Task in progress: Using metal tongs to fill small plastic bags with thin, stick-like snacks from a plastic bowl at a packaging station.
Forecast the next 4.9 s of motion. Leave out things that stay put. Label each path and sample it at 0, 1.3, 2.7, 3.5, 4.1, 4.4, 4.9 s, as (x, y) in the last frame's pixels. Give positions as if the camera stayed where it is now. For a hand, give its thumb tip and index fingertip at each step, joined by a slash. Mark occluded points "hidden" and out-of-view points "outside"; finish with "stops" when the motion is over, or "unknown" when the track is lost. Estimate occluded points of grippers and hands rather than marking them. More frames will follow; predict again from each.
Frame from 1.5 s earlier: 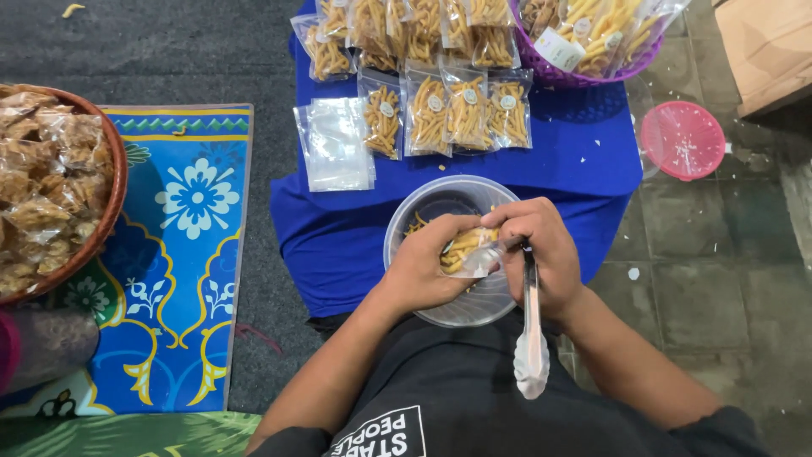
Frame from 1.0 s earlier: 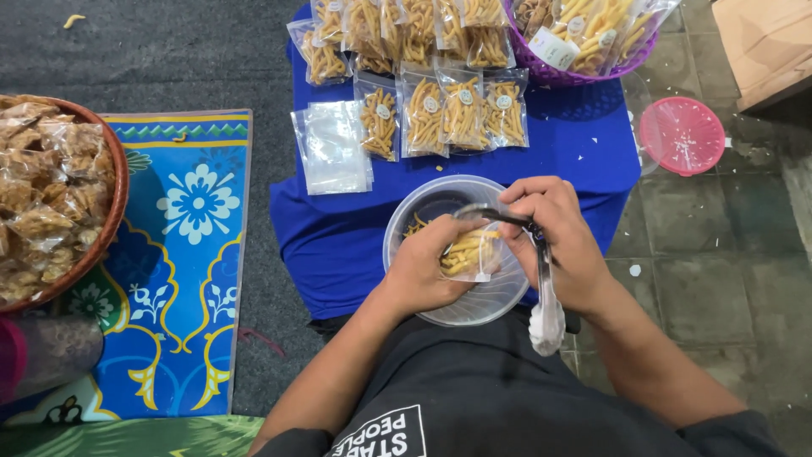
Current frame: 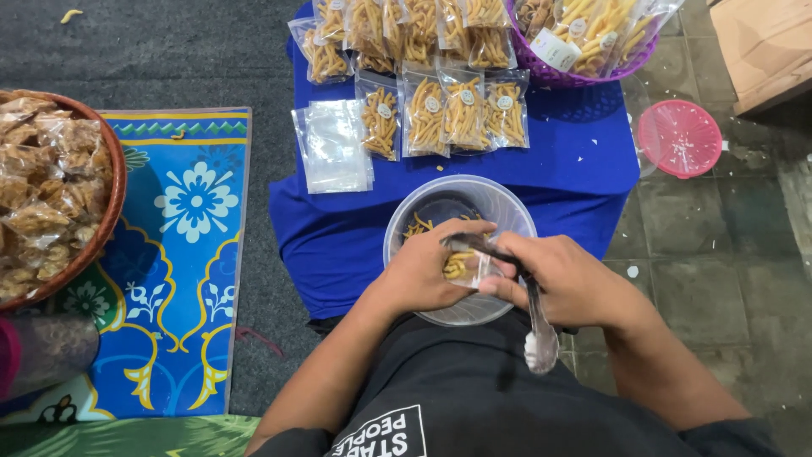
metal tongs: (529, 292) (635, 288) (610, 307) (583, 305) (609, 286) (610, 290) (608, 190)
small clear bag of snack sticks: (466, 263) (467, 205) (465, 212) (459, 222) (471, 215) (475, 211) (422, 196)
left hand: (487, 285)/(491, 226) (436, 211)/(434, 197) (441, 215)/(442, 194) (452, 218)/(454, 211) (464, 237)/(466, 209) (460, 224)/(464, 200) (400, 200)/(402, 190)
right hand: (484, 282)/(509, 271) (561, 227)/(601, 249) (519, 232)/(561, 254) (508, 251)/(534, 250) (526, 236)/(558, 240) (536, 228)/(568, 240) (565, 213)/(594, 210)

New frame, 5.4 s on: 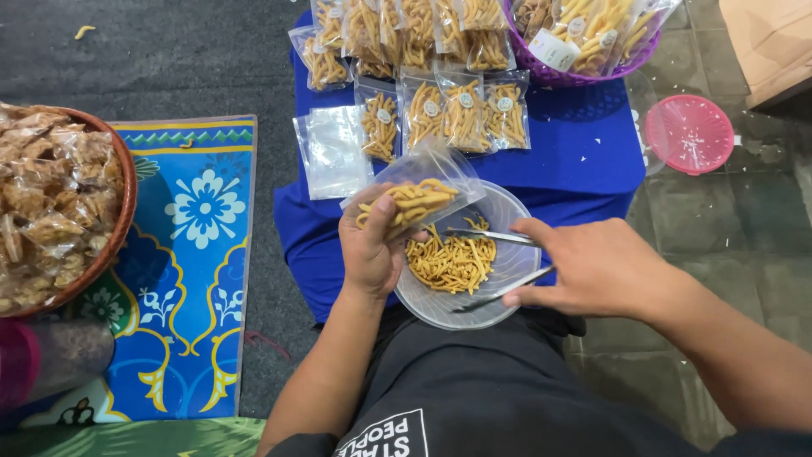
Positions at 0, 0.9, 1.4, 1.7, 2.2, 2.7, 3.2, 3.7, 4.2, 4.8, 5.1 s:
metal tongs: (507, 267) hidden hidden hidden (475, 253) (520, 245) (535, 218) (523, 216) (522, 214) (518, 220) (504, 258)
small clear bag of snack sticks: (415, 197) (420, 194) (433, 201) (442, 204) (437, 203) (397, 196) (383, 211) (395, 217) (387, 215) (399, 219) (425, 251)
left hand: (388, 202)/(395, 191) (393, 194)/(396, 182) (409, 198)/(410, 185) (423, 206)/(417, 194) (419, 203)/(419, 192) (371, 199)/(377, 190) (367, 210)/(373, 203) (378, 214)/(385, 208) (369, 216)/(376, 207) (393, 226)/(394, 211) (437, 261)/(440, 235)
right hand: (506, 302)/(515, 228) (460, 266)/(468, 234) (448, 250)/(440, 227) (430, 253)/(435, 230) (478, 264)/(500, 256) (531, 261)/(520, 241) (550, 239)/(540, 212) (537, 233)/(529, 223) (532, 228)/(529, 236) (529, 237)/(528, 241) (514, 273)/(503, 269)

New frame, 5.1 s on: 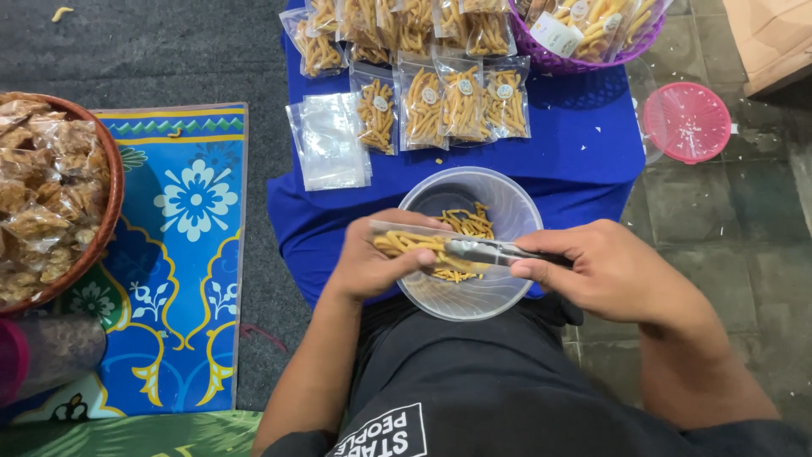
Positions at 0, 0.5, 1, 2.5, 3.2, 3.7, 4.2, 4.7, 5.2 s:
metal tongs: (505, 253) (477, 242) (518, 231) (555, 243) (515, 254) (578, 215) (575, 208) (546, 226) (580, 203)
small clear bag of snack sticks: (425, 246) (425, 241) (414, 231) (446, 239) (461, 254) (439, 222) (416, 173) (470, 185) (460, 173)
left hand: (437, 257)/(440, 230) (447, 257)/(446, 224) (414, 237)/(421, 213) (448, 245)/(448, 214) (462, 259)/(482, 242) (442, 226)/(447, 206) (368, 190)/(399, 152) (438, 215)/(408, 158) (449, 208)/(440, 151)
right hand: (516, 269)/(504, 264) (493, 250)/(521, 244) (537, 248)/(522, 215) (652, 253)/(607, 244) (679, 269)/(637, 316) (726, 263)/(772, 271) (735, 139)/(696, 177) (530, 154)/(539, 163) (533, 165)/(537, 122)

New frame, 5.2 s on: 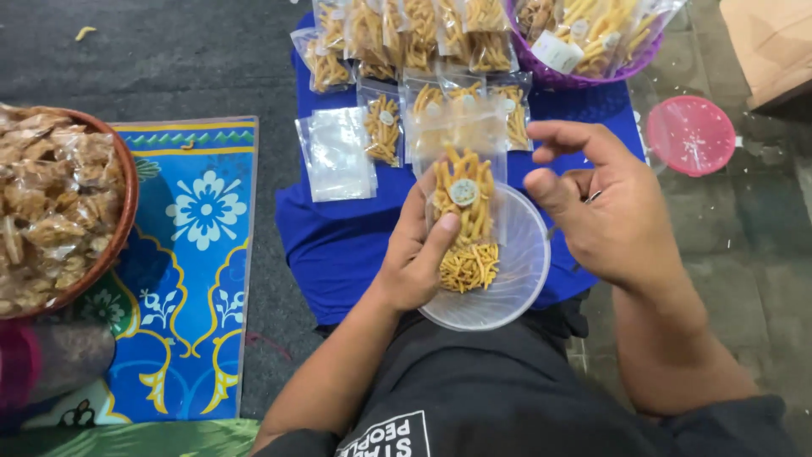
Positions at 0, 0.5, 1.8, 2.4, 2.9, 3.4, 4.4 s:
metal tongs: (577, 213) (572, 207) hidden hidden hidden hidden (510, 289)
small clear bag of snack sticks: (462, 184) (478, 215) (505, 267) (497, 275) (495, 259) (367, 105) (383, 118)
left hand: (451, 218)/(442, 163) (460, 187)/(464, 171) (507, 250)/(504, 239) (501, 254)/(500, 249) (505, 289)/(501, 250) (378, 99)/(347, 81) (491, 322)/(503, 253)
right hand: (531, 176)/(535, 135) (512, 202)/(512, 206) (527, 241)/(522, 250) (521, 250)/(517, 266) (530, 245)/(530, 244) (575, 212)/(566, 201) (537, 277)/(530, 276)

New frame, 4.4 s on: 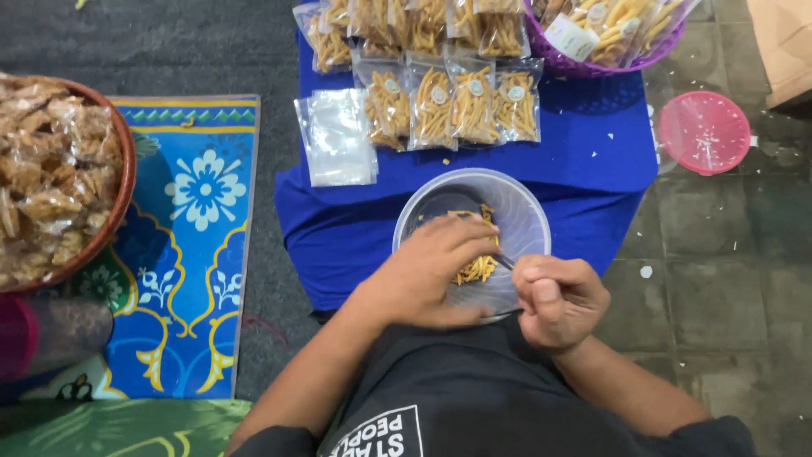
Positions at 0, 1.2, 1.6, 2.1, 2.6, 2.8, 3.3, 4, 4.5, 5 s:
metal tongs: (507, 286) (521, 257) (514, 258) (502, 281) (541, 267) (570, 262) (555, 259) (576, 239) (595, 227) (632, 205)
empty clear bag with round sticker: hidden hidden hidden hidden (336, 138) (336, 138) (336, 138) (326, 131) (300, 160) (411, 343)
left hand: (487, 319)/(502, 248) (462, 265)/(482, 242) (464, 264)/(476, 241) (477, 281)/(476, 267) (333, 144)/(300, 120) (326, 156)/(303, 144) (320, 157)/(300, 146) (306, 141)/(304, 140) (273, 167)/(281, 161) (390, 237)/(395, 198)
right hand: (536, 275)/(529, 274) (560, 299)/(591, 271) (582, 317)/(589, 288) (512, 294)/(512, 265) (569, 256)/(551, 246) (585, 255)/(559, 245) (565, 256)/(544, 249) (562, 251)/(548, 245) (549, 244)/(569, 226) (569, 229)/(585, 227)

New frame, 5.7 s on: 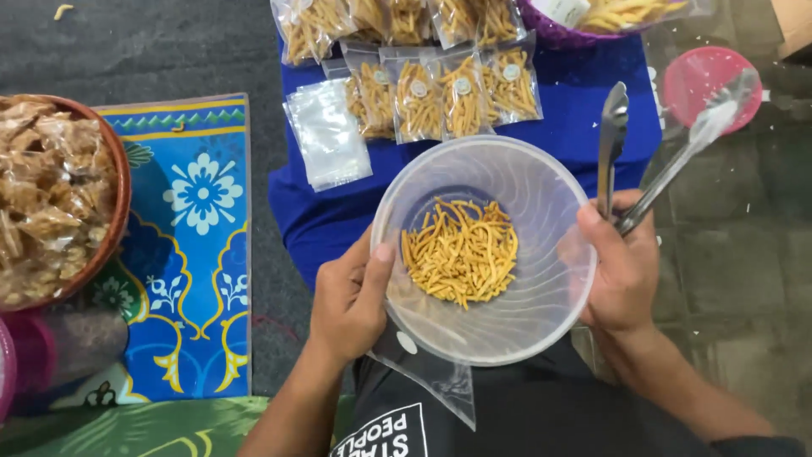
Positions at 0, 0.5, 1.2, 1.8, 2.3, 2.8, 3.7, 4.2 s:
metal tongs: (644, 165) (625, 170) (585, 169) (624, 183) (543, 246) (614, 170) (611, 164) (473, 226)
clear plastic bowl: (483, 250) (484, 250) (467, 225) stops
empty clear bag with round sticker: (425, 362) (435, 344) (430, 290) (429, 278) (468, 257) (505, 242) (500, 222) (504, 225)
left hand: (388, 246)/(393, 201) (403, 247)/(403, 205) (396, 213)/(400, 189) (348, 195)/(364, 180) (438, 180)/(431, 173) (446, 286)/(458, 228) (433, 239)/(432, 196) (466, 268)/(460, 236)
right hand: (584, 212)/(597, 218) (568, 214)/(579, 216) (542, 192)/(553, 193) (550, 204)/(571, 196) (500, 325)/(496, 237) (538, 217)/(544, 229) (543, 202)/(552, 208) (508, 273)/(499, 192)

